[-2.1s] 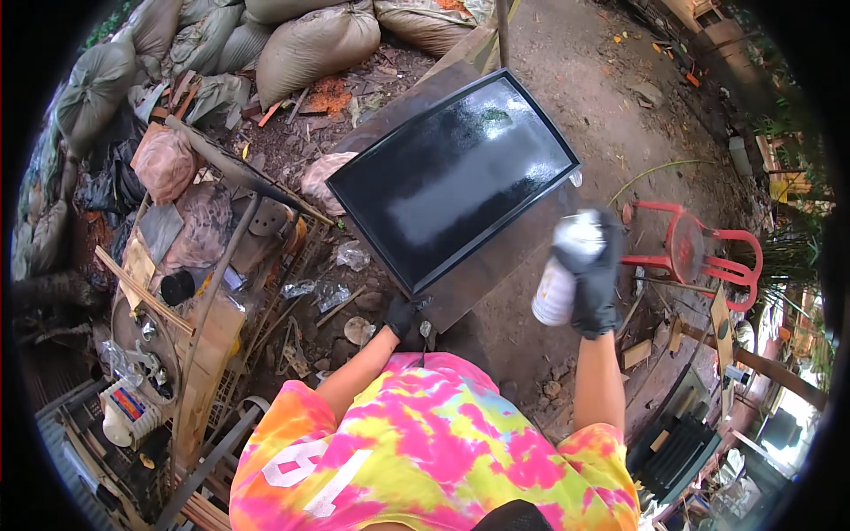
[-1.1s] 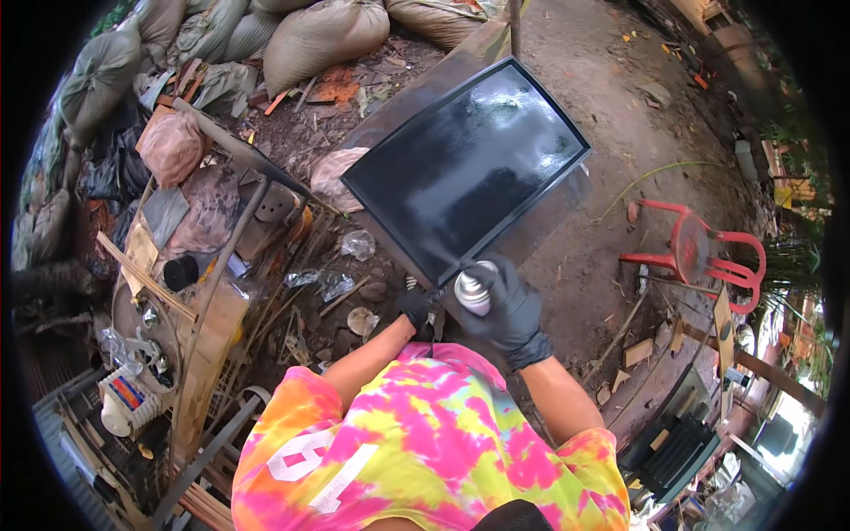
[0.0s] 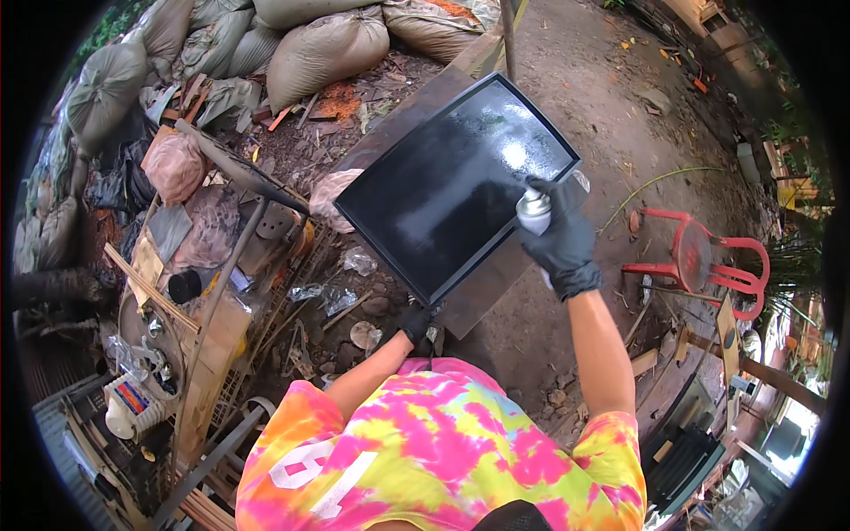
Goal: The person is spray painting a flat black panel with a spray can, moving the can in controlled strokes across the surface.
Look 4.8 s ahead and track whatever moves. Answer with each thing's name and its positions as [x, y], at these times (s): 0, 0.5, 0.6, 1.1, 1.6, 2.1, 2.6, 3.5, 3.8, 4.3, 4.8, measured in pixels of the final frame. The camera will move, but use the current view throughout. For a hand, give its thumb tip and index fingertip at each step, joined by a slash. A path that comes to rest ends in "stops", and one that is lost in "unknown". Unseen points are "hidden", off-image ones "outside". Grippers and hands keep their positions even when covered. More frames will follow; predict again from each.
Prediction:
white spray paint can: [535, 219] [464, 271] [476, 252] [570, 162] [482, 265] [497, 293] [477, 272] [496, 337] [450, 363] [606, 245] [587, 346]
left hand: [436, 305]/[437, 300] [441, 302]/[445, 297] [440, 303]/[444, 299] [436, 307]/[435, 301] [440, 302]/[443, 299] [442, 300]/[443, 298] [446, 298]/[447, 295] [417, 297]/[423, 296] [408, 293]/[418, 293] [387, 276]/[399, 273] [404, 348]/[393, 341]
right hand: [521, 218]/[533, 181] [459, 280]/[453, 238] [473, 258]/[471, 220] [554, 154]/[566, 121] [474, 275]/[471, 233] [490, 304]/[491, 263] [462, 277]/[471, 240] [484, 335]/[497, 300] [440, 369]/[451, 341] [602, 228]/[631, 219] [583, 336]/[599, 320]

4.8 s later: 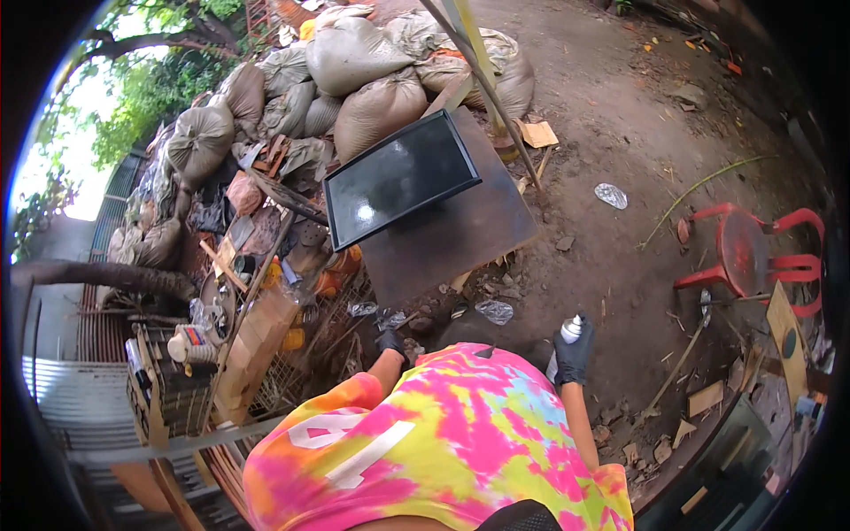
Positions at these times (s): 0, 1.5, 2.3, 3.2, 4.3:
white spray paint can: [566, 342] [672, 504] [714, 490] [742, 326] [625, 252]
matte black rimmed panel: hidden [719, 527] [738, 529] [588, 118] [403, 179]
left hand: [411, 344]/[405, 339] [765, 477]/[761, 467] unknown
right hand: [560, 330]/[579, 313] [678, 495]/[686, 511] [710, 484]/[729, 483] [747, 305]/[751, 280] [622, 232]/[650, 187]

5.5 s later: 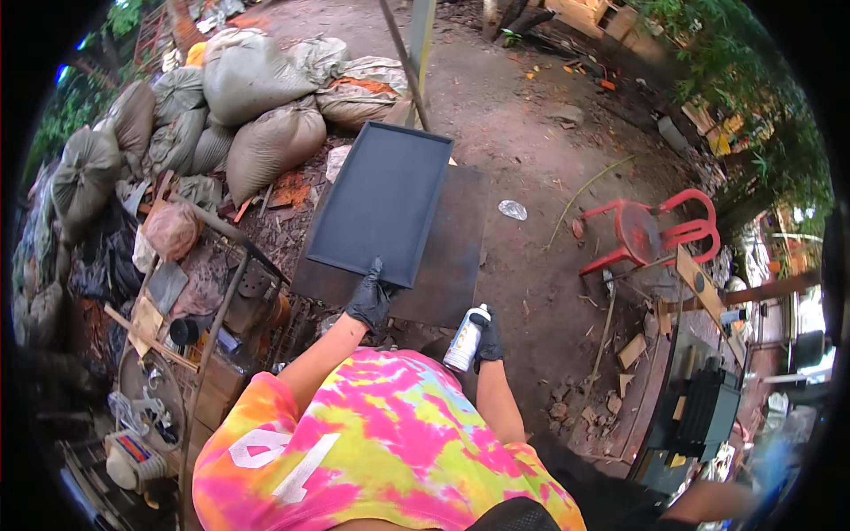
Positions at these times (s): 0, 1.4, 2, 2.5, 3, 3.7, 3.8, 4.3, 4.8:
white spray paint can: [466, 340] [449, 349] [462, 437] [471, 426] [463, 420] [458, 416] stops
left hand: [377, 259]/[390, 258] [356, 271]/[371, 274] [380, 351]/[378, 345] [376, 356]/[374, 353] [400, 335]/[410, 309] [398, 324]/[420, 302] [399, 324]/[420, 302] [395, 321]/[415, 302] [394, 321]/[412, 303]
right hand: [471, 316]/[481, 305] [457, 327]/[475, 317] [465, 422]/[475, 420] [470, 410]/[487, 405] [456, 413]/[475, 408] [452, 409]/[458, 402] [453, 411]/[454, 405] [450, 412]/[450, 411] [449, 408]/[452, 403]

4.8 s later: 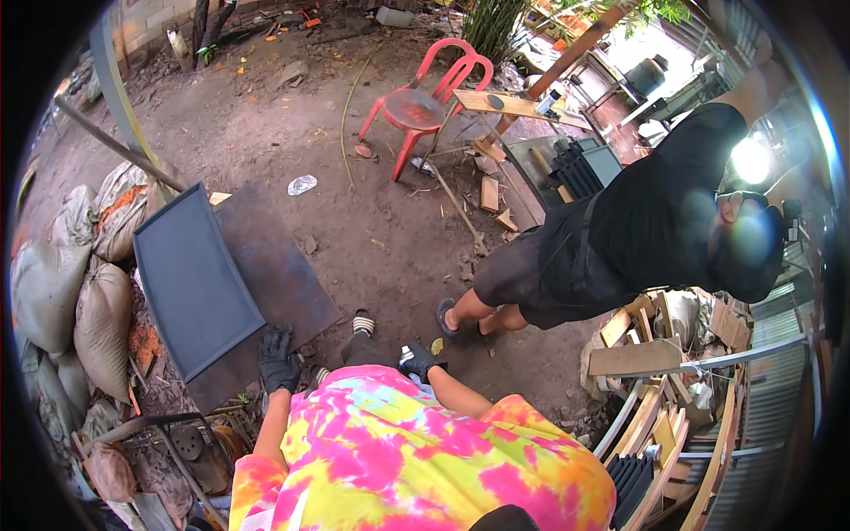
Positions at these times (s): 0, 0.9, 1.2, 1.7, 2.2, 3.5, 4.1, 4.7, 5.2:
white spray paint can: [410, 362] [410, 359] [409, 361] [412, 363] [413, 360] [376, 258] [306, 392] [348, 471] [324, 478]
stained pinkish rag: hidden hidden hidden hidden hidden hidden [160, 480] [176, 492] [171, 486]
left hand: [293, 357]/[288, 330] [295, 355]/[289, 328] [293, 356]/[288, 329] [294, 356]/[289, 329] [295, 356]/[287, 329] [391, 282]/[372, 259] [318, 382]/[292, 388] [345, 453]/[341, 468] [326, 460]/[318, 475]
right hand: [401, 369]/[398, 363] [405, 368]/[406, 365] [402, 368]/[404, 366] [404, 367]/[405, 364] [406, 367]/[407, 363] [365, 269]/[370, 246] [213, 424]/[199, 419] [184, 476]/[168, 468] [168, 465]/[166, 462]

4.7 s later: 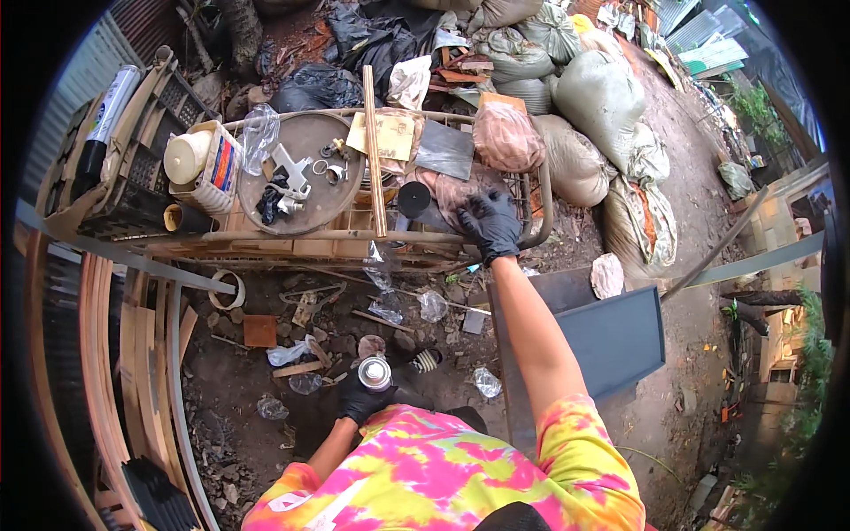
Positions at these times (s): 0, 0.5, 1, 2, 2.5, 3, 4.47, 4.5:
white spray paint can: [375, 374] [380, 348] [396, 341] [553, 460] outside outside outside outside
stained pinkish rag: [458, 199] [463, 195] [474, 207] [637, 487] outside outside hidden hidden
left hand: [395, 386]/[380, 369] [398, 365]/[385, 343] [411, 357]/[396, 334] [527, 479]/[570, 467] outside outside outside outside
right hand: [460, 214]/[473, 200] [476, 203]/[477, 200] [479, 188]/[495, 178] [616, 488]/[626, 470] outside outside unknown

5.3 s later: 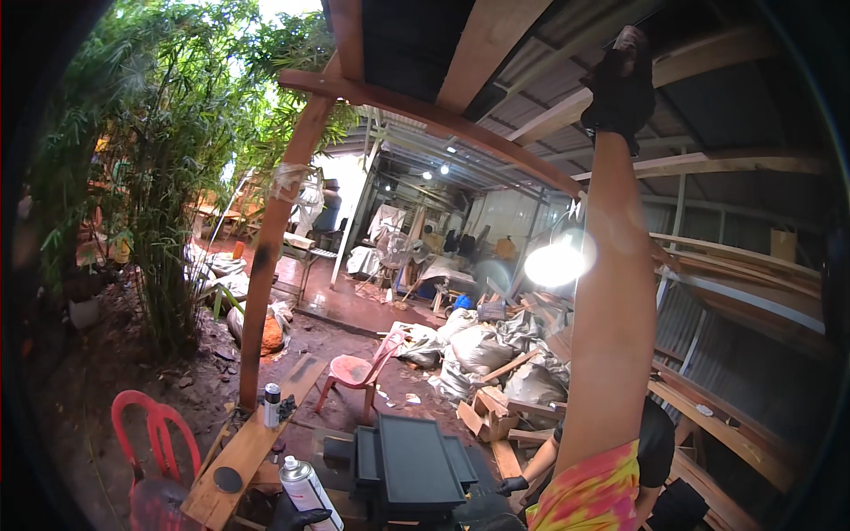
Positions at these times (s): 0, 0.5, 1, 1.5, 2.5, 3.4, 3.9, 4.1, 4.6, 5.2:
white spray paint can: [309, 496] [306, 495] [308, 496] [307, 506] outside outside outside outside hidden hidden
stained pinkish rag: [630, 44] [630, 45] [621, 49] [545, 119] [458, 444] hidden hidden hidden hidden hidden
left hand: [326, 512]/[316, 489] [323, 511]/[313, 491] [323, 511]/[313, 492] [321, 523]/[311, 502] outside outside outside unknown
right hand: [621, 37]/[633, 35] [618, 42]/[632, 44] [602, 43]/[622, 47] [547, 120]/[546, 115] [462, 493]/[477, 461] outside unknown

